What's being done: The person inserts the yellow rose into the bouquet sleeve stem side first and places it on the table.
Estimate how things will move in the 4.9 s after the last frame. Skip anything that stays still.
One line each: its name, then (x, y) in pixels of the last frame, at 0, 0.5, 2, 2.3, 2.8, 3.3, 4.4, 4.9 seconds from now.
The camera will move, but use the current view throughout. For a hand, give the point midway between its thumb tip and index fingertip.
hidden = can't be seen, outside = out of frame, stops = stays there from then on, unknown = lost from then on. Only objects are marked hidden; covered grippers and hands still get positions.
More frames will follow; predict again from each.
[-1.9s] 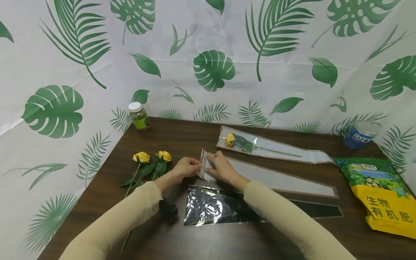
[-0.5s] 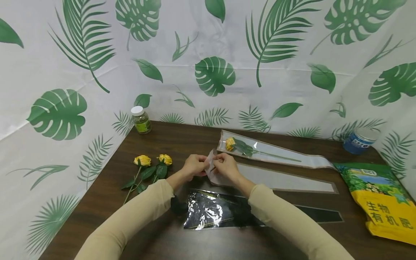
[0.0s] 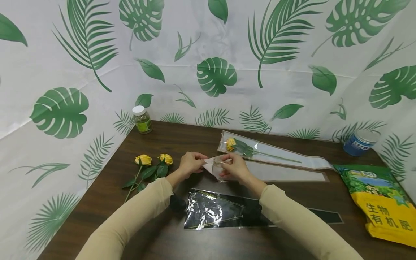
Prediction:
pale translucent bouquet sleeve: (263, 172) (265, 173) (269, 178) stops
yellow rose: (156, 178) (156, 178) (153, 188) (154, 188) (165, 179) (184, 157) (185, 137) (182, 133)
left hand: (209, 161) (212, 156) (158, 181) (159, 181) (170, 168) (185, 150) (180, 124) (173, 123)

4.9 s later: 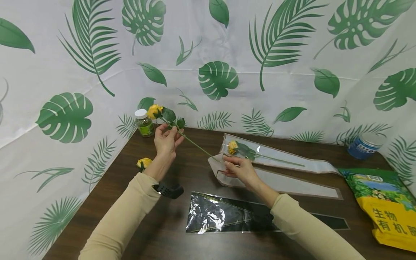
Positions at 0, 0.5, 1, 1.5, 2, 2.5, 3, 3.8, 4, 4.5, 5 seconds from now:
yellow rose: (183, 136) (188, 142) (197, 148) (206, 153) (214, 157) (215, 156) (223, 157) (226, 159) (227, 159) (233, 162) (237, 164)
left hand: (174, 126) (181, 132) (192, 140) (203, 145) (212, 151) (208, 147) (216, 152) (211, 147) (214, 150) (217, 151) (221, 155)
right hand: (227, 160) (226, 159) (224, 153) (224, 151) (225, 148) (226, 147) (227, 147) (230, 146) stops

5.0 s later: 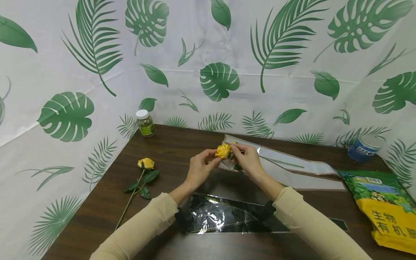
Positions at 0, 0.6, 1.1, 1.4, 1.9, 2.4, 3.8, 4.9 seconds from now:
pale translucent bouquet sleeve: (276, 175) (277, 174) (281, 175) (284, 178) (284, 180) (285, 179) (280, 180) (277, 181)
yellow rose: (238, 165) (239, 164) (243, 161) (247, 166) (246, 167) (247, 168) (252, 177) (253, 179)
left hand: (222, 155) (224, 154) (222, 154) (222, 155) (224, 159) (224, 160) (224, 165) (216, 167)
right hand: (232, 145) (234, 145) (241, 156) (249, 168) (250, 166) (251, 166) (255, 174) (264, 179)

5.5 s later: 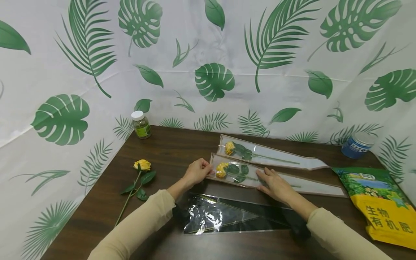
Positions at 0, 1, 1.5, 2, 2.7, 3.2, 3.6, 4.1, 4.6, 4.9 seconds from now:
left hand: (213, 168) (223, 173) (222, 175) (224, 179) (225, 176) (225, 179) (225, 179) (222, 178) (209, 174) (188, 183)
right hand: (259, 179) (259, 180) (259, 180) (259, 180) (258, 178) (258, 178) (258, 178) (259, 178) (261, 178) (248, 180)

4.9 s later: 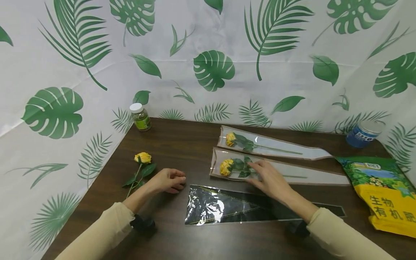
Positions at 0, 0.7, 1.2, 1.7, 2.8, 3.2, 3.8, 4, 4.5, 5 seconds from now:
black bouquet sleeve: (256, 207) (259, 206) (264, 203) (272, 203) (277, 204) stops
left hand: (188, 176) (187, 199) (202, 204) (216, 196) (209, 186) (213, 180) (165, 173) (135, 186) (136, 186) (141, 176)
right hand: (249, 172) (209, 205) (214, 200) (217, 185) (224, 183) stops

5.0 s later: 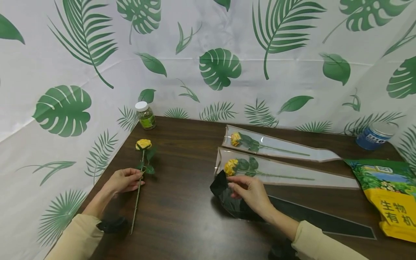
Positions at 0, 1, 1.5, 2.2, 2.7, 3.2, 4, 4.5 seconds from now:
black bouquet sleeve: (284, 210) (283, 211) (280, 212) (276, 211) (274, 206) (274, 203) (277, 207) (279, 204)
yellow rose: (140, 178) (184, 147) (193, 158) (200, 167) (204, 172) (206, 175) (208, 175) (211, 179)
left hand: (146, 175) (184, 140) (194, 152) (199, 155) (202, 160) (207, 167) stops
right hand: (230, 182) (229, 180) (226, 176) (223, 171) (222, 171) (223, 168) stops

